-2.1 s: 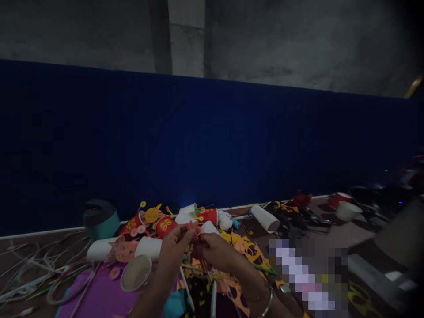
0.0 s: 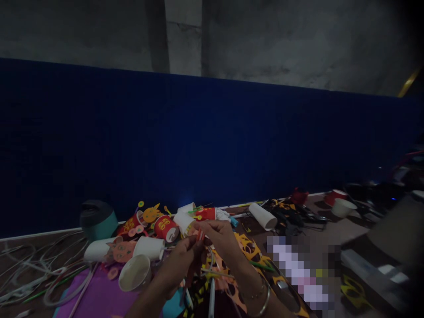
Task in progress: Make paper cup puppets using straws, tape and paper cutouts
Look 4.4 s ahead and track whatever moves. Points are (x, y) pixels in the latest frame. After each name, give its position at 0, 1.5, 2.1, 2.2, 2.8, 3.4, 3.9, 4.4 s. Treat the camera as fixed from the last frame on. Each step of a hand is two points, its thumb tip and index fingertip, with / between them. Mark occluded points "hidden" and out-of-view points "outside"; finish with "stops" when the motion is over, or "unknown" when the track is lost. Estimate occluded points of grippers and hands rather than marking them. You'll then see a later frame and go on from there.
straw with orange paper strips: (197, 240) (173, 293) (172, 273) (173, 265) (172, 242) (183, 245) stops
black-handled scissors: hidden (187, 295) (196, 281) (195, 279) (196, 261) (201, 257) stops
left hand: (207, 237)/(209, 248) (180, 274)/(184, 282) (176, 268)/(181, 275) (176, 261)/(180, 270) (178, 244)/(179, 252) (185, 249)/(183, 258) (183, 250)/(186, 252) (181, 248)/(183, 253)
right hand: (200, 222)/(194, 230) (197, 300)/(191, 288) (196, 307)/(200, 299) (194, 296)/(195, 294) (193, 285)/(186, 267) (196, 273)/(190, 255) (194, 278)/(191, 264) (193, 271)/(191, 267)

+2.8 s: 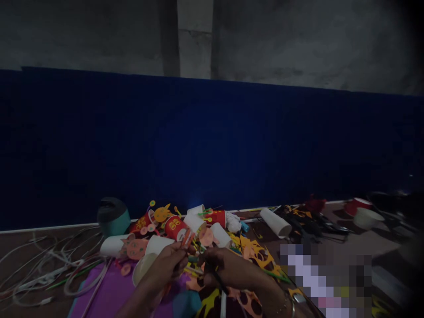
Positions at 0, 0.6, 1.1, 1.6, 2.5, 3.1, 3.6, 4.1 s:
straw with orange paper strips: (185, 242) (195, 246) (196, 249) (192, 248) (192, 251) (195, 255) (195, 256) (196, 258)
left hand: (191, 245)/(191, 253) (199, 250)/(195, 259) (196, 251)/(198, 253) (194, 249)/(195, 254) (195, 251)/(195, 258) (196, 252)/(197, 260) (198, 253)/(198, 260) (198, 256)/(200, 266)
right hand: (206, 288)/(198, 269) (209, 277)/(202, 258) (208, 281)/(203, 267) (207, 273)/(204, 269) (205, 285)/(202, 269) (205, 290)/(197, 263) (205, 294)/(198, 271) (206, 299)/(201, 274)

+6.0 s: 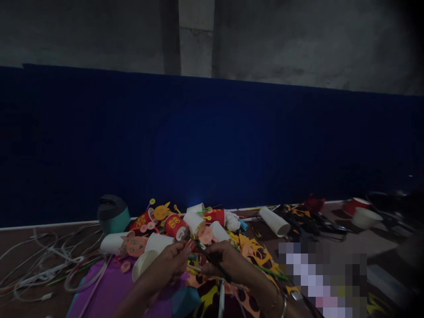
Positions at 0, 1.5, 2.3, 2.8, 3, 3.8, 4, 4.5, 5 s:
straw with orange paper strips: (190, 245) (187, 242) (179, 255) (178, 246) (184, 244) (189, 249) (191, 255) (191, 256) (193, 261)
left hand: (191, 244)/(193, 252) (189, 242)/(189, 249) (184, 236)/(185, 234) (187, 238)/(189, 240) (191, 241)/(191, 246) (194, 251)/(197, 255) (195, 254)/(198, 259) (194, 258)/(199, 263) (195, 262)/(197, 269)
right hand: (202, 277)/(206, 273) (209, 254)/(212, 248) (222, 273)/(215, 252) (212, 269)/(212, 263) (208, 269)/(209, 260) (205, 277)/(204, 269) (203, 279)/(206, 273) (202, 281)/(208, 273) (200, 281)/(207, 274)

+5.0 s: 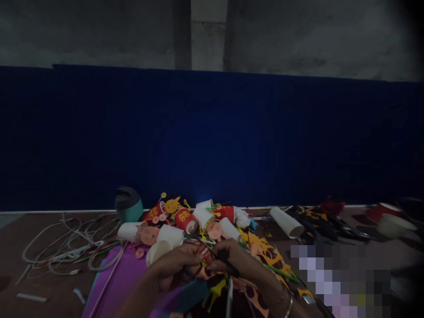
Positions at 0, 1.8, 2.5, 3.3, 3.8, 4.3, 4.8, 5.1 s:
straw with orange paper strips: (203, 254) (170, 236) (168, 234) (185, 231) (187, 232) (186, 232) (189, 234) (188, 235)
black-handled scissors: (215, 254) hidden hidden (219, 281) stops
small roll of clear tape: hidden hidden (183, 247) (198, 234) (201, 238) stops
left hand: (205, 255)/(208, 261) (178, 219)/(178, 219) (176, 218)/(178, 221) (197, 237)/(198, 229) (201, 238)/(202, 233) (199, 237)/(199, 232) (200, 237)/(198, 237) (201, 237)/(196, 241)

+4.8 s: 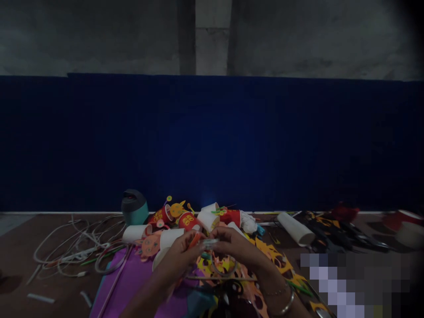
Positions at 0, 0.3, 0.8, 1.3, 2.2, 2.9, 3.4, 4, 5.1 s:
straw with orange paper strips: (195, 239) (195, 240) (196, 240) (198, 245) (193, 247) stops
small roll of clear tape: (209, 246) (210, 245) (210, 242) (211, 246) (209, 252) (211, 252) (212, 249) (214, 252) (214, 253)
left hand: (207, 242)/(204, 243) (208, 243)/(202, 247) (206, 247)/(202, 248) (209, 247)/(206, 252) (206, 257)/(205, 253) (207, 258)/(206, 252) (205, 253)/(204, 250) (207, 255)/(208, 253) (206, 254)/(207, 254)
right hand: (210, 247)/(210, 244) (210, 251)/(210, 240) (210, 255)/(209, 241) (214, 252)/(208, 251) (210, 262)/(201, 242) (214, 263)/(208, 251) (216, 259)/(210, 249) (223, 249)/(212, 246) (223, 249)/(214, 247)

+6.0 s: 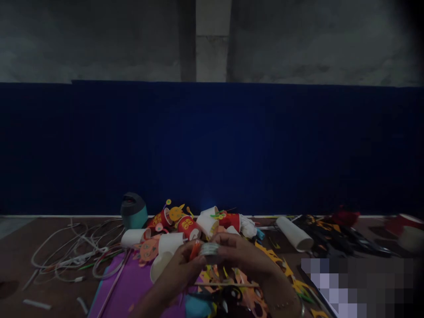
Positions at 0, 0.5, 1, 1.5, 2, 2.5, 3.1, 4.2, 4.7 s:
left hand: (210, 255)/(207, 258) (212, 257)/(213, 251) (211, 252)/(210, 249) (215, 258)/(214, 253) (214, 257)/(214, 252) (212, 260)/(215, 255) (212, 257)/(213, 253) (208, 257)/(210, 257) (208, 252)/(209, 253)
right hand: (215, 252)/(213, 253) (210, 256)/(211, 257) (219, 253)/(214, 262) (216, 257)/(216, 267) unknown

